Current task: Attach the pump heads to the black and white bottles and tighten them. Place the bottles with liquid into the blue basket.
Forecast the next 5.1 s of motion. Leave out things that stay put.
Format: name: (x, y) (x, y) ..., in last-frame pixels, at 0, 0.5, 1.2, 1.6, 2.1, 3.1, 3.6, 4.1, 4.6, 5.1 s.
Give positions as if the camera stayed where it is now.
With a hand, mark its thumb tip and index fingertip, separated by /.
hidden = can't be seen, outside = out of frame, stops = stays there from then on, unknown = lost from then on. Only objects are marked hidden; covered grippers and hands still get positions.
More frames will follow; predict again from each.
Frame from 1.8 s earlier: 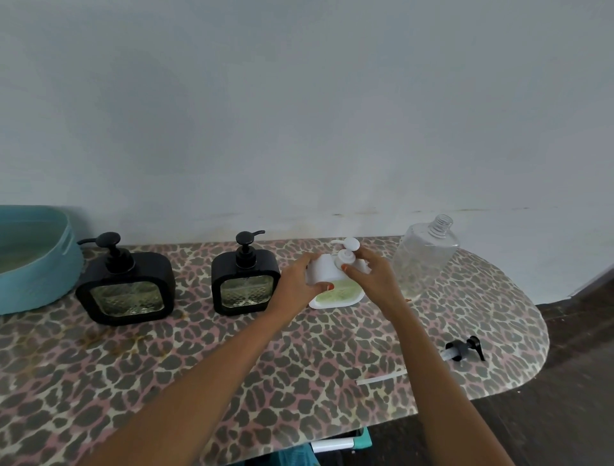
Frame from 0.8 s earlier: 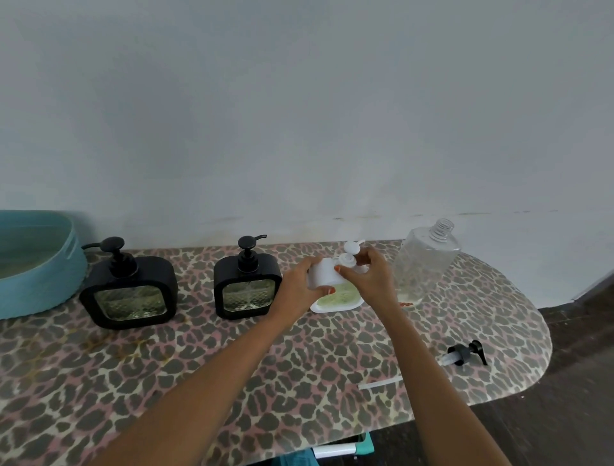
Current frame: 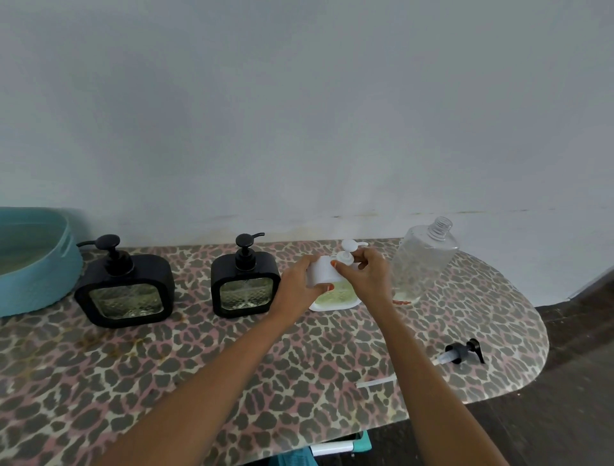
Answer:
black soap dispenser bottle: (126, 290) (126, 290) (126, 290) (126, 290) (129, 292) (138, 289) (91, 257) outside outside outside
left hand: (332, 282)/(318, 255) (326, 280)/(314, 252) (239, 286)/(227, 250) (118, 302)/(103, 265) (88, 295)/(72, 259) (96, 290)/(99, 257) (29, 258)/(22, 220) outside outside outside
right hand: (334, 263)/(348, 259) (343, 268)/(355, 254) (275, 275)/(291, 261) (172, 284)/(193, 266) (140, 282)/(164, 251) (153, 288)/(159, 258) (106, 247)/(105, 218) outside outside outside

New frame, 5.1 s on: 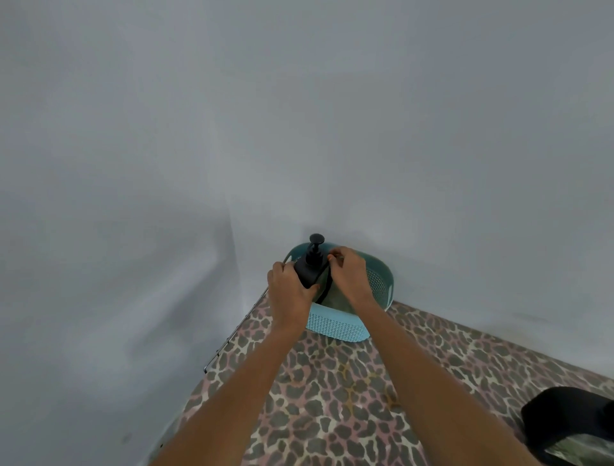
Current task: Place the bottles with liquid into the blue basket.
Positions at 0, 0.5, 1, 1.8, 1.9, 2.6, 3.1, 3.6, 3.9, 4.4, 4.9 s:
black soap dispenser bottle: (574, 429) (574, 429) (574, 429) (574, 429) (574, 429) (582, 433) (546, 363) (403, 284) (355, 272) (343, 277) (338, 276)
left hand: (318, 282)/(296, 265) (316, 284)/(287, 266) (309, 282)/(286, 262) (505, 393)/(484, 363) (538, 410)/(509, 371) (591, 438)/(567, 383) (552, 368)/(527, 319) (400, 288)/(381, 258) (357, 283)/(340, 261) (347, 289)/(320, 267) (340, 286)/(323, 271)
right hand: (332, 255)/(330, 253) (329, 265)/(324, 253) (338, 270)/(337, 259) (581, 400)/(563, 383) outside/(610, 404) outside outside/(609, 363) (445, 275)/(440, 265) (388, 260)/(384, 254) (367, 267)/(364, 263) (361, 270)/(357, 257)

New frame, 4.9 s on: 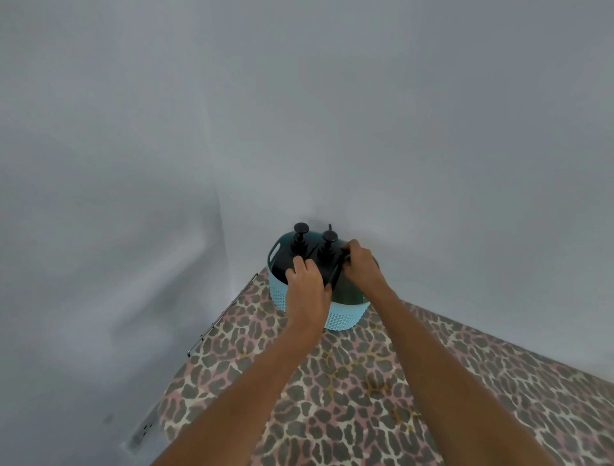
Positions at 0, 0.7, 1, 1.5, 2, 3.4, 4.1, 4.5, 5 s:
white soap dispenser bottle: outside outside outside outside outside (440, 297) (362, 259) (355, 267) (351, 275)
left hand: (328, 275)/(311, 259) (353, 292)/(342, 270) (426, 332)/(412, 309) outside/(597, 410) outside (450, 311)/(423, 275) (374, 279)/(341, 256) (371, 292)/(343, 274) (362, 288)/(338, 275)
right hand: (349, 260)/(346, 247) (396, 286)/(397, 275) (496, 336)/(492, 325) outside outside (493, 298)/(491, 317) (396, 245)/(384, 242) (380, 255)/(367, 252) (380, 265)/(370, 264)

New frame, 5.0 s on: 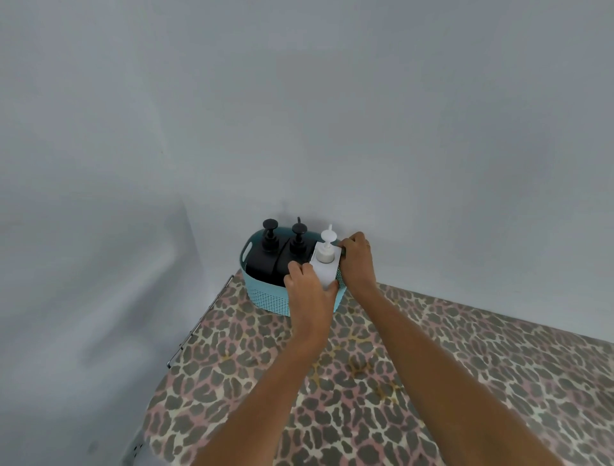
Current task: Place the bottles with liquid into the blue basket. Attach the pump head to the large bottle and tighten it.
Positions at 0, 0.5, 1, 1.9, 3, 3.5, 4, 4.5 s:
large clear plastic bottle: outside outside outside outside outside (566, 378) (511, 384) (509, 387)
left hand: (334, 276)/(311, 266) (327, 277)/(309, 267) (347, 289)/(340, 275) outside outside outside/(574, 357) (552, 431)/(515, 368) (558, 444)/(523, 379)
right hand: (351, 252)/(342, 252) (348, 258)/(336, 248) (414, 287)/(409, 273) outside outside outside (556, 429)/(583, 409) outside

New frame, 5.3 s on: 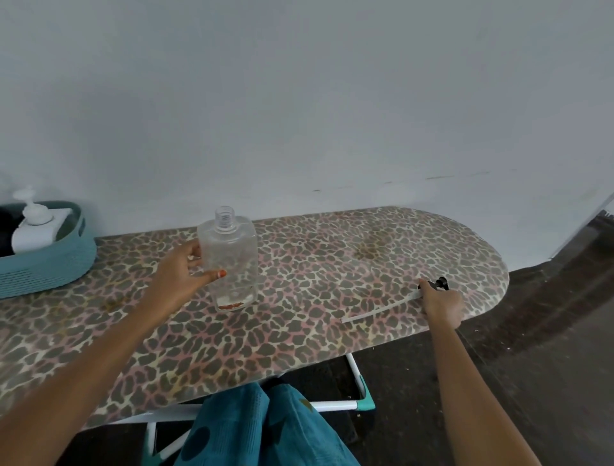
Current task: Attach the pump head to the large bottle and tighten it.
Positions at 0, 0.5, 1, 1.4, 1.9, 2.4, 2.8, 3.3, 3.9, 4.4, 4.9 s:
black pump head with long tube: (422, 291) (371, 218) (292, 65) (241, 102) (222, 201) (225, 210) stops
right hand: (422, 278)/(427, 299) (366, 203)/(377, 212) (278, 39)/(297, 41) (226, 91)/(245, 78) (207, 206)/(222, 187) (206, 219)/(231, 198) (217, 220)/(225, 196) (224, 222)/(224, 198) (222, 221)/(218, 198) (215, 216)/(219, 188) (200, 217)/(227, 195)

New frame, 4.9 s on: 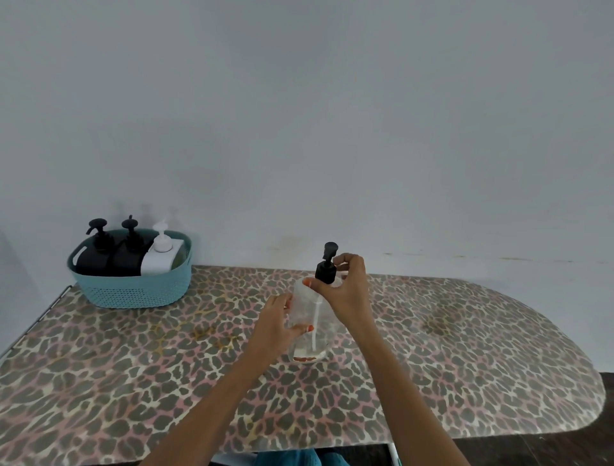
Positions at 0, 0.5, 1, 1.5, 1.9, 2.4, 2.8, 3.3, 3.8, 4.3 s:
right hand: (306, 276)/(333, 260) (307, 278)/(332, 264) (311, 278)/(332, 265) (319, 281)/(327, 262) (318, 283)/(317, 258) (305, 279)/(322, 254) (307, 279)/(330, 268) (313, 280)/(328, 268) (321, 284)/(323, 269) (326, 288)/(336, 260)

